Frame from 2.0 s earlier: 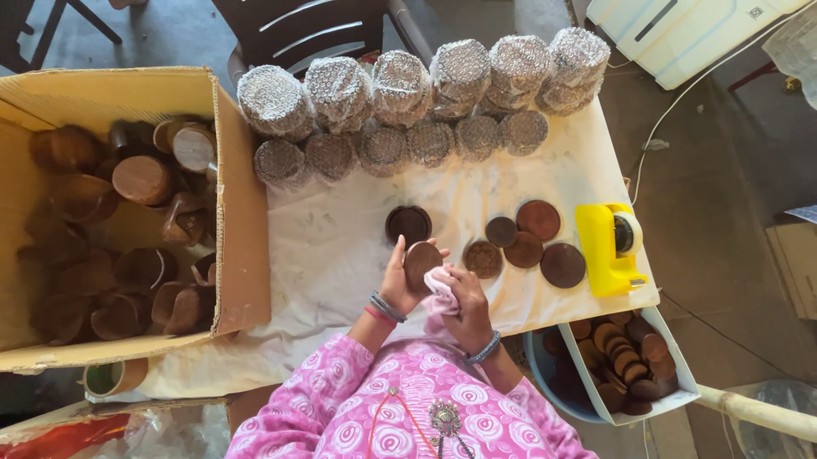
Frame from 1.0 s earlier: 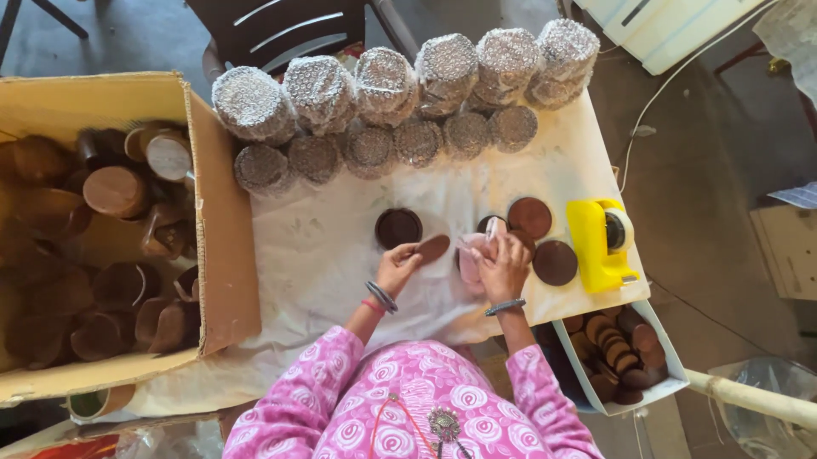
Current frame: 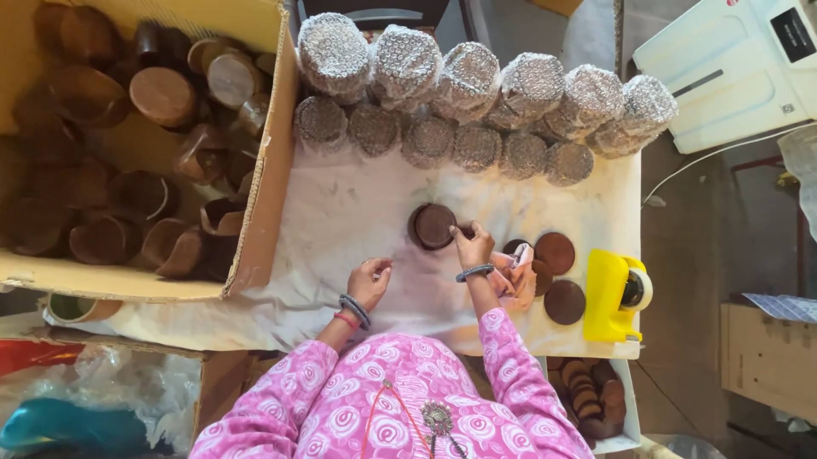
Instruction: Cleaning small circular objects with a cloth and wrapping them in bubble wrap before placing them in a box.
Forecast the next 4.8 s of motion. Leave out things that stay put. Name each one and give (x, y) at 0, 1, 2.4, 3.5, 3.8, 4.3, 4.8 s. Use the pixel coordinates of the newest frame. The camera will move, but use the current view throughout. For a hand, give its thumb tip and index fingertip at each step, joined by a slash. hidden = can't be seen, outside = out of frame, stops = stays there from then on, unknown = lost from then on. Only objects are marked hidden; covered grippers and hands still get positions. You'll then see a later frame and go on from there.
pink cloth: (514, 277) (514, 277) (374, 223) (375, 228) (378, 230) (369, 227) (395, 225)
carved light-brown wooden coaster: hidden hidden (485, 270) (562, 292) stops
small dark wooden coaster: (516, 247) (516, 247) (516, 247) (507, 252) (482, 260) (511, 288) (556, 389)
left hand: (388, 268)/(390, 261) (377, 270)/(384, 270) (358, 226)/(353, 214) (357, 233)/(353, 222) (362, 235)/(358, 222) (346, 228)/(339, 221) (365, 221)/(356, 215)
right hand: (452, 225)/(458, 226) (425, 220)/(431, 198) (472, 284)/(497, 255) (492, 259)/(504, 244) (481, 259)/(486, 254) (517, 292)/(520, 287) (555, 396)/(555, 397)

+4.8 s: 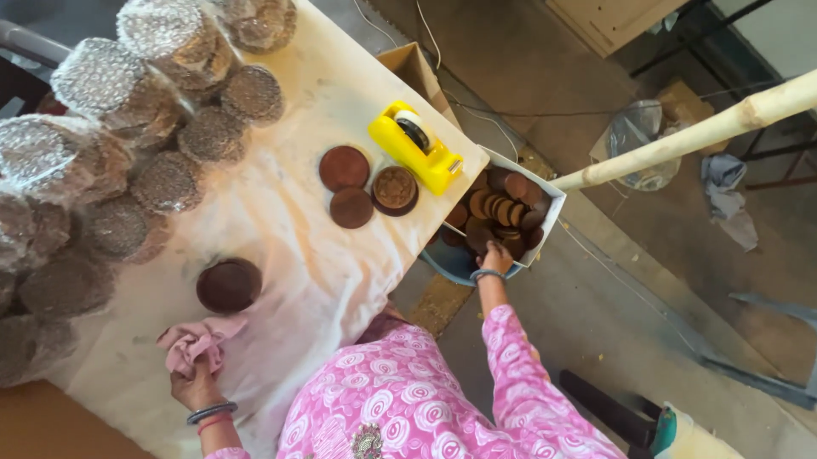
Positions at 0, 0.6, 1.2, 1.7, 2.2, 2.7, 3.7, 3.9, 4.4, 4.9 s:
pink cloth: (198, 342) (191, 350) (178, 353) (191, 357) (291, 335) (386, 288) (241, 287) (237, 319) (226, 306) (272, 306)
carved dark-brown wooden coaster: hidden hidden (475, 217) (319, 272) (265, 282) (272, 275) (223, 334) (206, 316) (211, 309) (215, 301)
left hand: (198, 348)/(188, 352) (190, 357)/(176, 361) (182, 357)/(166, 361) (193, 370)/(180, 364) (292, 347)/(288, 332) (303, 273)/(273, 240) (207, 303)/(234, 269) (187, 304)/(207, 271) (180, 311)/(228, 283) (203, 296)/(221, 283)
right hand: (488, 240)/(490, 239) (469, 219)/(479, 194) (458, 224)/(486, 202) (324, 288)/(330, 244) (286, 333)/(279, 292) (374, 280)/(372, 269) (227, 308)/(216, 298) (229, 341)/(215, 332) (219, 337)/(203, 330) (252, 311)/(250, 291)

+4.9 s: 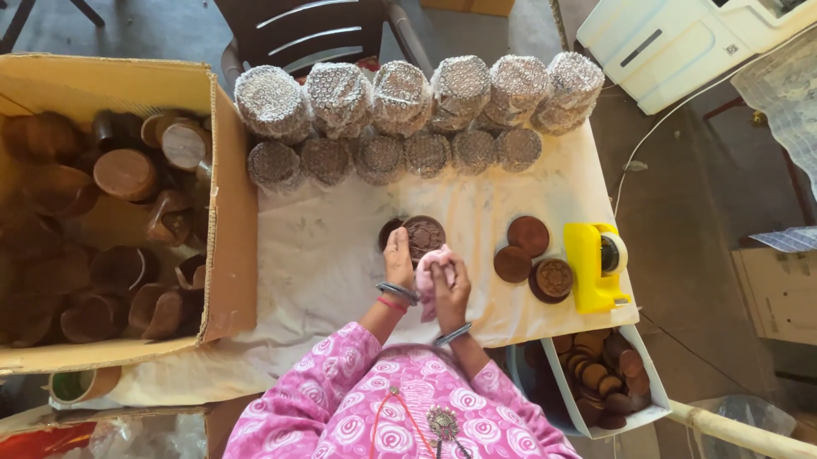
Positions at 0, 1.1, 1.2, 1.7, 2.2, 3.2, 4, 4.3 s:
pink cloth: (433, 273) (407, 253) (406, 252) (392, 259) (387, 271) (444, 263) (455, 254) (469, 258)
carved dark-brown wooden coaster: (423, 237) hidden hidden hidden (402, 241) (421, 250) (403, 247) (414, 268)
left hand: (399, 227)/(413, 230) (386, 228)/(422, 219) (387, 230)/(427, 227) (389, 231)/(429, 237) (375, 228)/(406, 215) (407, 234)/(400, 221) (387, 257)/(386, 257) (395, 279)/(396, 278)
right hand: (434, 263)/(442, 251) (407, 260)/(408, 241) (402, 267)/(398, 249) (399, 266)/(399, 245) (393, 284)/(385, 269) (448, 254)/(444, 246) (449, 257)/(461, 240) (430, 271)/(427, 272)

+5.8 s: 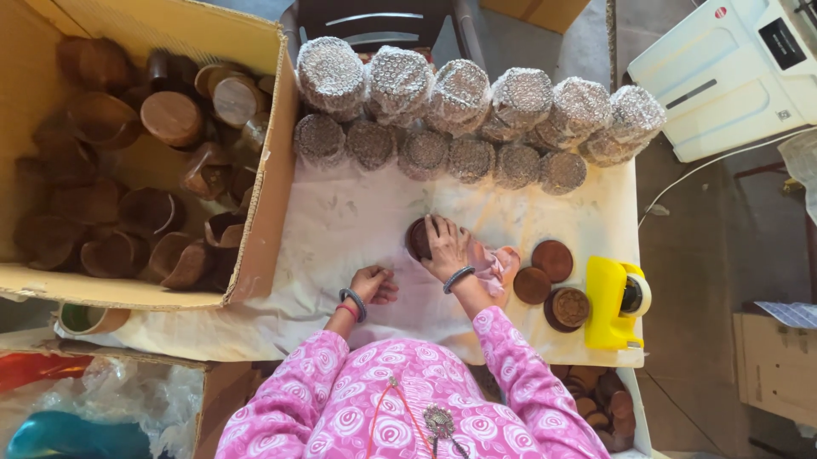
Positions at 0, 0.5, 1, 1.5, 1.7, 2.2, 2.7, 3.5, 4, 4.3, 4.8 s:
pink cloth: (494, 268) (494, 268) (494, 268) (511, 268) (503, 271) (500, 272) (509, 269) stops
carved dark-brown wooden coaster: (425, 238) (421, 238) (461, 234) stops
right hand: (425, 262)/(429, 214) (424, 263)/(431, 216) (434, 262)/(451, 224) (507, 287)/(509, 270) (494, 296)/(498, 272) (472, 286)/(483, 269) (444, 247)/(455, 230) (478, 266)/(487, 250) (480, 264)/(486, 252) (480, 265)/(485, 252) (472, 263)/(485, 247)

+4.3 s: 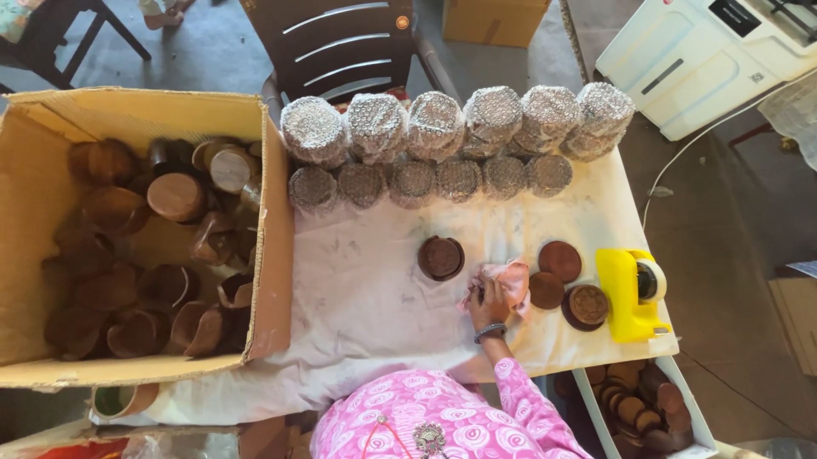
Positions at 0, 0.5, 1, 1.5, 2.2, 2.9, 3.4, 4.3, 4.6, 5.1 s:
bubble wrap sheet: hidden (222, 339) (432, 291) (428, 283) (419, 278) (361, 267) (398, 284) (426, 275) (425, 274) (419, 275)
teal plastic bottle: outside outside outside outside outside outside outside (139, 447) outside outside
right hand: (477, 287)/(479, 274) (468, 287)/(477, 269) (442, 291)/(442, 277) (449, 285)/(434, 277) (477, 273)/(476, 268) (456, 276)/(454, 262) (424, 267)/(420, 259) (454, 258)/(451, 254) (454, 254)/(451, 252) (446, 259)/(443, 255)

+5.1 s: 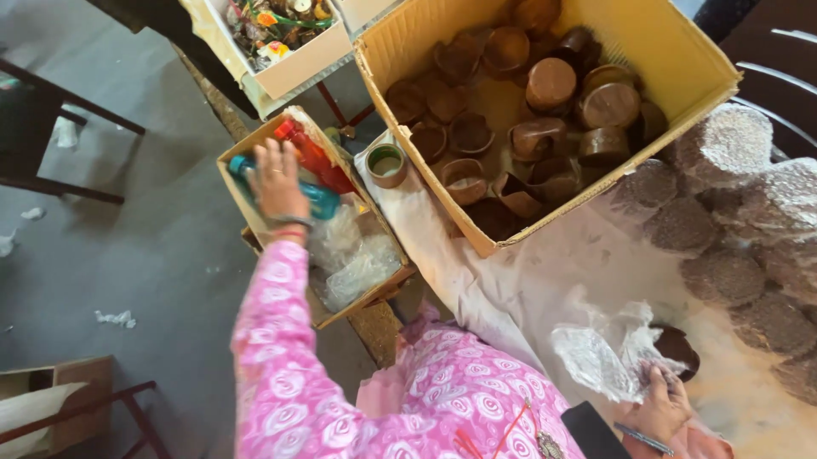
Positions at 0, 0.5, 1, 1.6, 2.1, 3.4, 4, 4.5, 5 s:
pink cloth: (702, 442) (702, 442) (702, 442) (702, 442) (702, 442) (640, 457) outside stops
bubble wrap sheet: (610, 351) (582, 344) (589, 350) (587, 360) (572, 349) (538, 323) (534, 322) (536, 311) (568, 322)
teal plastic bottle: (291, 187) (282, 205) stops
left hand: (283, 183)/(294, 145) (439, 250)/(436, 241) (575, 329)/(559, 281) (556, 317)/(561, 319) (538, 300)/(546, 300) (505, 370)/(515, 367) (503, 366)/(512, 362) (517, 358)/(530, 351) (547, 372)/(557, 353)
right hand: (655, 371)/(654, 365) (620, 382)/(629, 363) (639, 391)/(635, 370) (645, 401)/(642, 385) (622, 383)/(621, 371) (615, 458)/(618, 437) (569, 350)/(587, 337) (572, 346)/(573, 336) (605, 362)/(635, 343)

